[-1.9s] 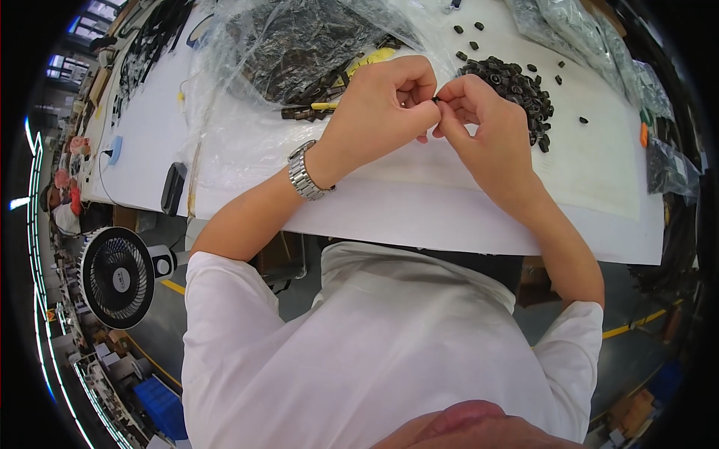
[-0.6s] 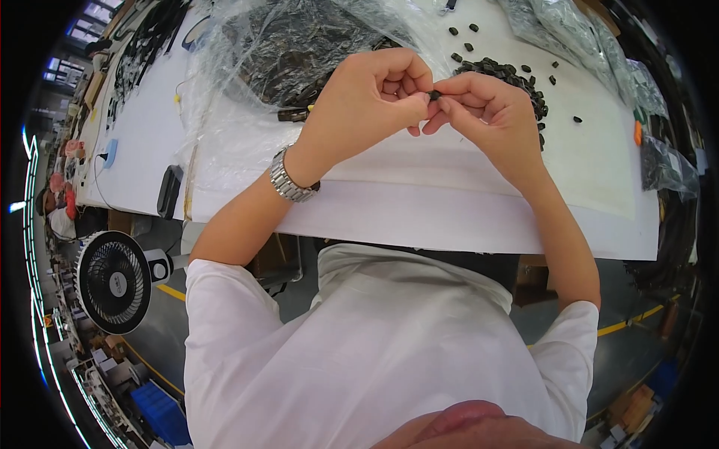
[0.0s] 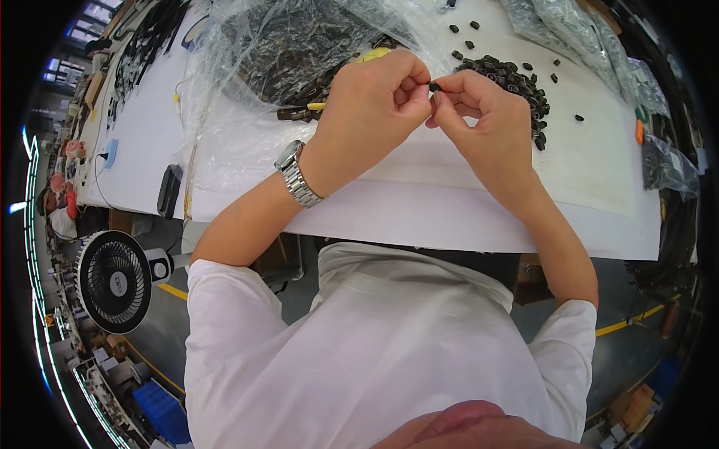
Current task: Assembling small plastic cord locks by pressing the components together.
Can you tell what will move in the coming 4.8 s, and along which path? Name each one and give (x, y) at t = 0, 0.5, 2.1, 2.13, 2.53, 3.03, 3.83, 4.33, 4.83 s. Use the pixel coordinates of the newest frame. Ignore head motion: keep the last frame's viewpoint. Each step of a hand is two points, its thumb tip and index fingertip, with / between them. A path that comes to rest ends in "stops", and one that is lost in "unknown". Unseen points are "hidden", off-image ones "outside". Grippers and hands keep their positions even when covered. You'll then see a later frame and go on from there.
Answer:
left hand: (419, 90)/(421, 82) (424, 93)/(423, 87) (418, 87)/(422, 82) (421, 89)/(424, 85) (418, 83)/(421, 74) (418, 88)/(420, 81) (437, 93)/(434, 97) (430, 78)/(431, 81) (427, 81)/(430, 82)
right hand: (438, 98)/(437, 93) (444, 99)/(435, 96) (444, 91)/(432, 87) (446, 89)/(433, 86) (445, 90)/(434, 87) (446, 93)/(435, 91) (453, 86)/(433, 92) stops

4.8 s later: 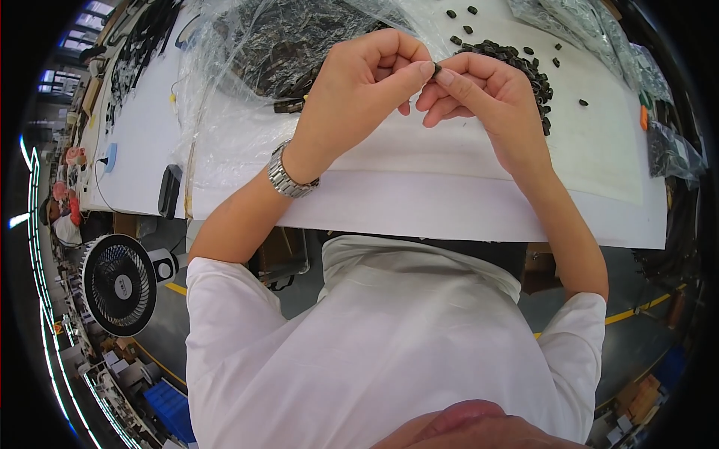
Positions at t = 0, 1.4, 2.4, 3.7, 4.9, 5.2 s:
small dark plastic cord lock: hidden hidden hidden (415, 61) (425, 95) (426, 84)
left hand: (427, 66)/(429, 68) (430, 73)/(436, 65) (387, 45)/(390, 41) (408, 64)/(414, 49) (421, 91)/(424, 92) (423, 85)/(421, 88)
right hand: (449, 71)/(429, 79) (457, 69)/(438, 78) (487, 58)/(483, 83) (431, 76)/(420, 69) (432, 80)/(426, 82) (431, 71)/(430, 75)

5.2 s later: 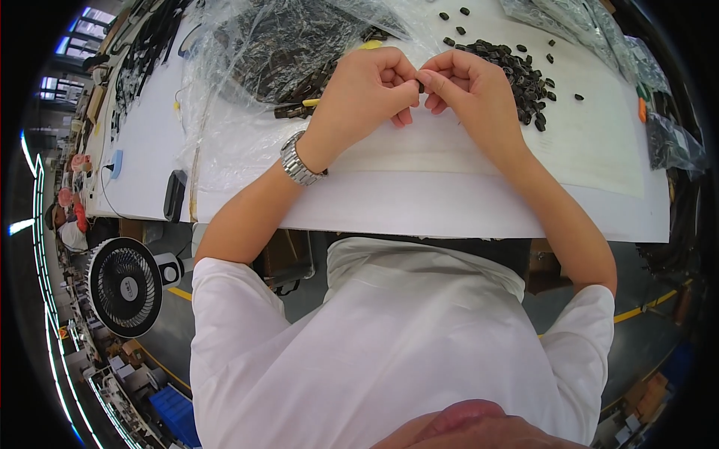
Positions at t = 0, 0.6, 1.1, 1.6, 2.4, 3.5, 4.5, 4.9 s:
small dark plastic cord lock: (420, 86) (428, 75) (435, 87) (436, 96) (416, 72) (417, 77) (420, 67) (417, 73)
left hand: (418, 87)/(416, 90) (423, 76)/(410, 76) (424, 85)/(417, 81) (435, 104)/(425, 109) (408, 67)/(423, 69) (409, 80)/(406, 76) stops
right hand: (424, 73)/(424, 78) (434, 64)/(424, 73) (444, 79)/(437, 85) (441, 97)/(441, 99) (431, 77)/(426, 64) (428, 81)/(420, 71) (430, 76)/(423, 65) (430, 78)/(418, 72)

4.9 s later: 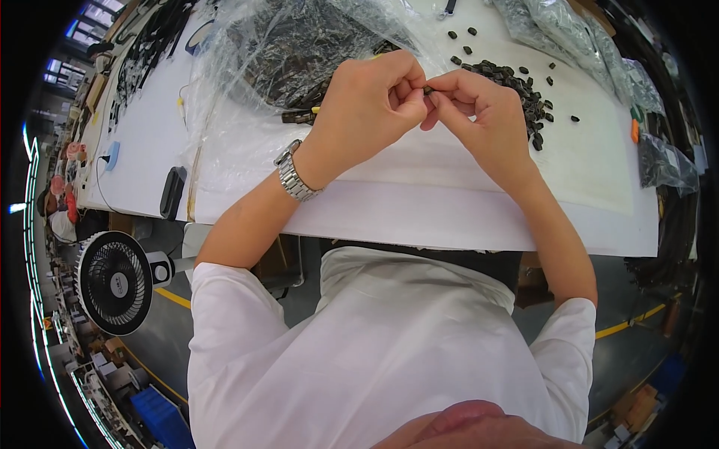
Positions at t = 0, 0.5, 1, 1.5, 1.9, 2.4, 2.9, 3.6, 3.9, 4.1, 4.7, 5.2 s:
small dark plastic cord lock: (427, 90) (435, 82) (432, 82) (433, 81) (436, 75) (442, 89) (461, 80) hidden hidden hidden hidden hidden
small dark plastic cord lock: hidden hidden hidden hidden hidden hidden hidden hidden hidden (383, 52) (445, 70) (446, 92)
left hand: (417, 91)/(415, 88) (426, 84)/(425, 83) (421, 85)/(423, 82) (426, 75)/(431, 79) (429, 79)/(427, 77) (427, 86)/(428, 82) (400, 60)/(404, 54) (372, 58)/(381, 45) (378, 59)/(377, 55) (378, 55)/(376, 51) (439, 70)/(437, 73) (442, 88)/(444, 93)
right hand: (439, 96)/(428, 88) (443, 88)/(433, 84) (446, 86)/(430, 83) (447, 86)/(427, 89) (449, 84)/(431, 89) (458, 85)/(440, 92) (474, 68)/(464, 80) (452, 91)/(451, 87) (442, 102)/(438, 97) (441, 101)/(438, 97) (455, 74)/(447, 72) (458, 83)/(449, 82)

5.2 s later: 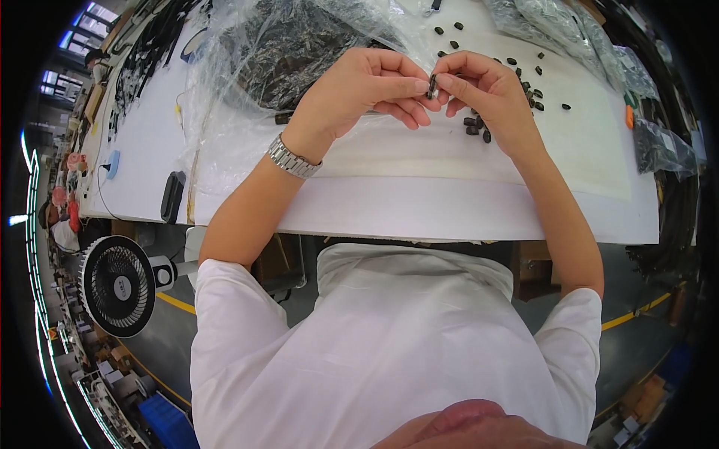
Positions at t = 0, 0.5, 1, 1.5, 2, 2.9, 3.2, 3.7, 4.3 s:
small dark plastic cord lock: (433, 85) (431, 89) (425, 74) (428, 82) (434, 85) (429, 91) (438, 69) (429, 69) (428, 73)
left hand: (428, 80)/(431, 86) (428, 86)/(431, 89) (414, 80)/(410, 81) (418, 80)/(417, 77) (426, 86)/(430, 85) (421, 94)/(417, 93) (432, 69)/(437, 69) (419, 72)/(420, 64) (417, 77)/(421, 65)
right hand: (445, 76)/(436, 75) (438, 77)/(431, 78) (429, 80)/(434, 89) (440, 72)/(425, 80) (447, 79)/(432, 83) (436, 97)/(440, 88) (449, 74)/(450, 67) (439, 78)/(435, 64) (437, 83)/(433, 74)

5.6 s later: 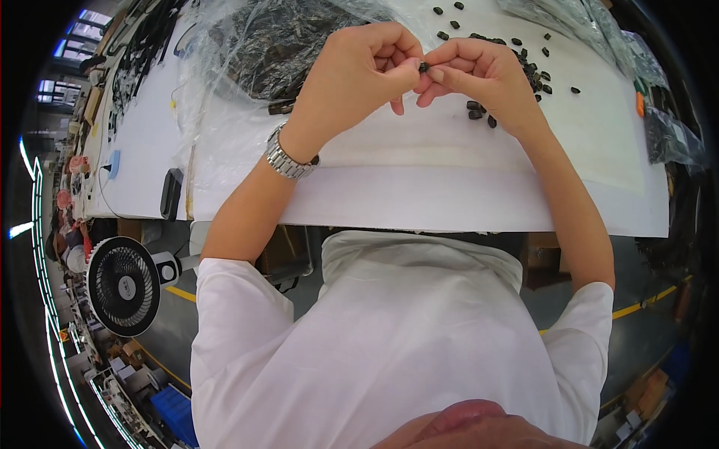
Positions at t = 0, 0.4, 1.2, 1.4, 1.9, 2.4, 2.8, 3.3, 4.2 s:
small dark plastic cord lock: (424, 67) (427, 60) (433, 59) (432, 50) (430, 50) (443, 58) (503, 57) hidden hidden
small dark plastic cord lock: hidden hidden hidden hidden hidden hidden hidden (380, 50) (430, 59)
left hand: (416, 66)/(418, 66) (420, 58)/(418, 63) (418, 61)/(420, 61) (426, 53)/(431, 54) (419, 52)/(420, 46) (430, 61)/(433, 51) (347, 41)/(352, 33) (370, 52)/(366, 46) (422, 61)/(431, 53)
right hand: (437, 70)/(426, 69) (437, 69)/(429, 69) (445, 63)/(430, 67) (443, 58)/(425, 64) (451, 46)/(428, 54) (460, 45)/(445, 59) (503, 60)/(501, 51) (444, 74)/(442, 62) (453, 59)/(432, 62)

